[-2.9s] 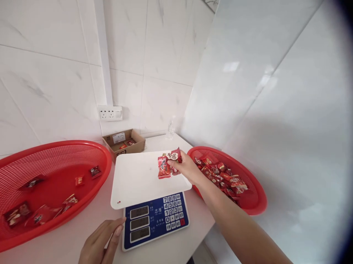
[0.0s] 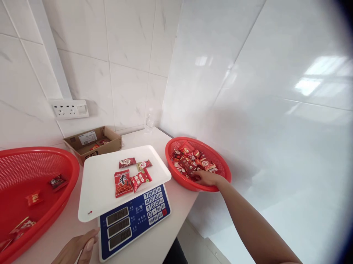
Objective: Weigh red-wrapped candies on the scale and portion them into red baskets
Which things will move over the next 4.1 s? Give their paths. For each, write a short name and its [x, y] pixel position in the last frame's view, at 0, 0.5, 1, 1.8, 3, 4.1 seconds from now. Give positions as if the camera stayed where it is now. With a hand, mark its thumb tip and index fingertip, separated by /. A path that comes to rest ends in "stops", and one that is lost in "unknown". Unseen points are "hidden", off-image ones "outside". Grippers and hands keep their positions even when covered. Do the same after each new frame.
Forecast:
slim red candy packet: hidden [196, 168] [137, 167] stops
right hand: [197, 185]/[191, 181] [192, 169]/[191, 162] [145, 162]/[143, 150] [186, 177]/[186, 175] [186, 176]/[186, 181] [141, 166]/[133, 164]

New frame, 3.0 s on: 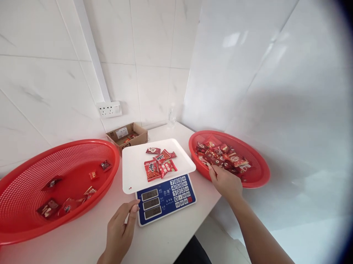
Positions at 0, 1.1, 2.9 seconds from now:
left hand: [135, 208]/[139, 202] [132, 204]/[134, 202] [131, 214]/[133, 222]
right hand: [211, 168]/[211, 173] [167, 156]/[159, 154] [218, 160]/[213, 162]

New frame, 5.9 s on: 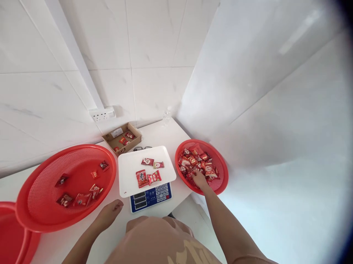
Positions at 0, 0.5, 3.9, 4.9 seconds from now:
red packet with white lettering: [154, 177] [154, 177] [156, 179] [115, 198]
small red candy: [194, 172] [188, 161] [151, 171] [151, 171]
red plastic mesh basket: [67, 187] [67, 187] hidden [73, 213]
right hand: [192, 174]/[190, 174] [187, 163]/[187, 164] [156, 182]/[156, 175] [129, 197]/[117, 188]

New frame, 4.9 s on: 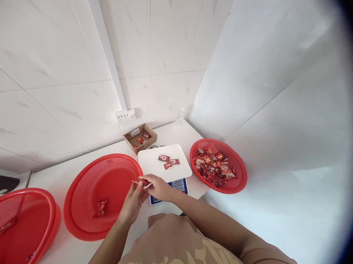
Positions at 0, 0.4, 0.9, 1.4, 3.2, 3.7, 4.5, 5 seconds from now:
red packet with white lettering: [141, 182] [116, 191] [111, 184] stops
dark red candy with white logo: [164, 158] [164, 158] [164, 158] [163, 158] [102, 199] stops
red and gold candy: [175, 161] [175, 161] [175, 161] [169, 162] [93, 183] stops
small red candy: [168, 166] [166, 166] [122, 178] stops
red candy with white spots: hidden hidden hidden hidden hidden hidden [187, 168] [168, 183]
square red candy packet: hidden hidden hidden hidden hidden hidden [190, 162] [172, 174]
dark red candy with white picture: hidden hidden hidden hidden hidden hidden [197, 164] [177, 175]
bunch of red-wrapped candies: hidden hidden hidden hidden hidden hidden [189, 173] [155, 185]
left hand: [142, 182]/[143, 178] [119, 195]/[121, 189] [143, 202]/[140, 189] [135, 210]/[137, 194] unknown
right hand: [150, 186]/[140, 177] [170, 168]/[164, 165] [158, 166]/[157, 158] [168, 164]/[164, 161] [204, 180]/[211, 171] [205, 179]/[208, 168] [188, 167]/[188, 159] [168, 173]/[169, 172]

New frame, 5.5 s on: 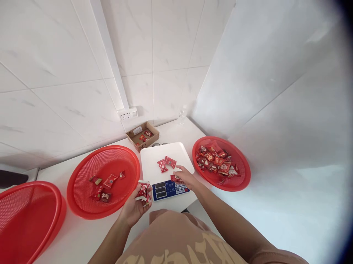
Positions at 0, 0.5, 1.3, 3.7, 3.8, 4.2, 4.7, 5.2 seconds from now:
dark red candy with white picture: [176, 177] [177, 170] [173, 172] stops
bunch of red-wrapped candies: [144, 193] [144, 195] [152, 204] [152, 189] [152, 192] [154, 187] [149, 192] [150, 196]
small red and orange candy: hidden hidden hidden hidden [206, 165] [189, 171] [176, 167] [166, 173]
small red and white candy: hidden hidden hidden hidden hidden [188, 169] [158, 174] [158, 174]
left hand: [142, 185]/[148, 186] [144, 191]/[149, 191] [156, 199]/[155, 205] [151, 183]/[155, 187] [151, 185]/[155, 189] [152, 181]/[156, 184] [147, 184]/[152, 189] [148, 188]/[153, 192]
right hand: [171, 172]/[174, 167] [175, 173]/[177, 162] [162, 192]/[160, 188] [202, 168]/[207, 167] [203, 164]/[208, 164] [185, 169]/[189, 169] [171, 169]/[171, 165] [174, 168]/[172, 162]

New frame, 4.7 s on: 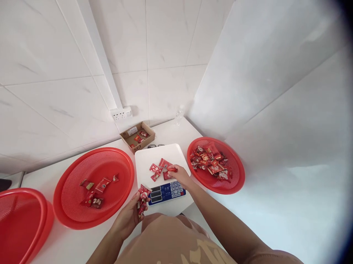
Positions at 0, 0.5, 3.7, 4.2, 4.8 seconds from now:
red plastic mesh basket: [94, 188] [94, 188] hidden [72, 194] [98, 193]
bunch of red-wrapped candies: [143, 199] [144, 203] [170, 199] [214, 170] hidden
small red and orange candy: [172, 170] [162, 177] stops
right hand: [167, 173]/[167, 169] [169, 172]/[167, 166] [167, 186]/[168, 192] [216, 164]/[217, 166] [189, 166]/[190, 157]

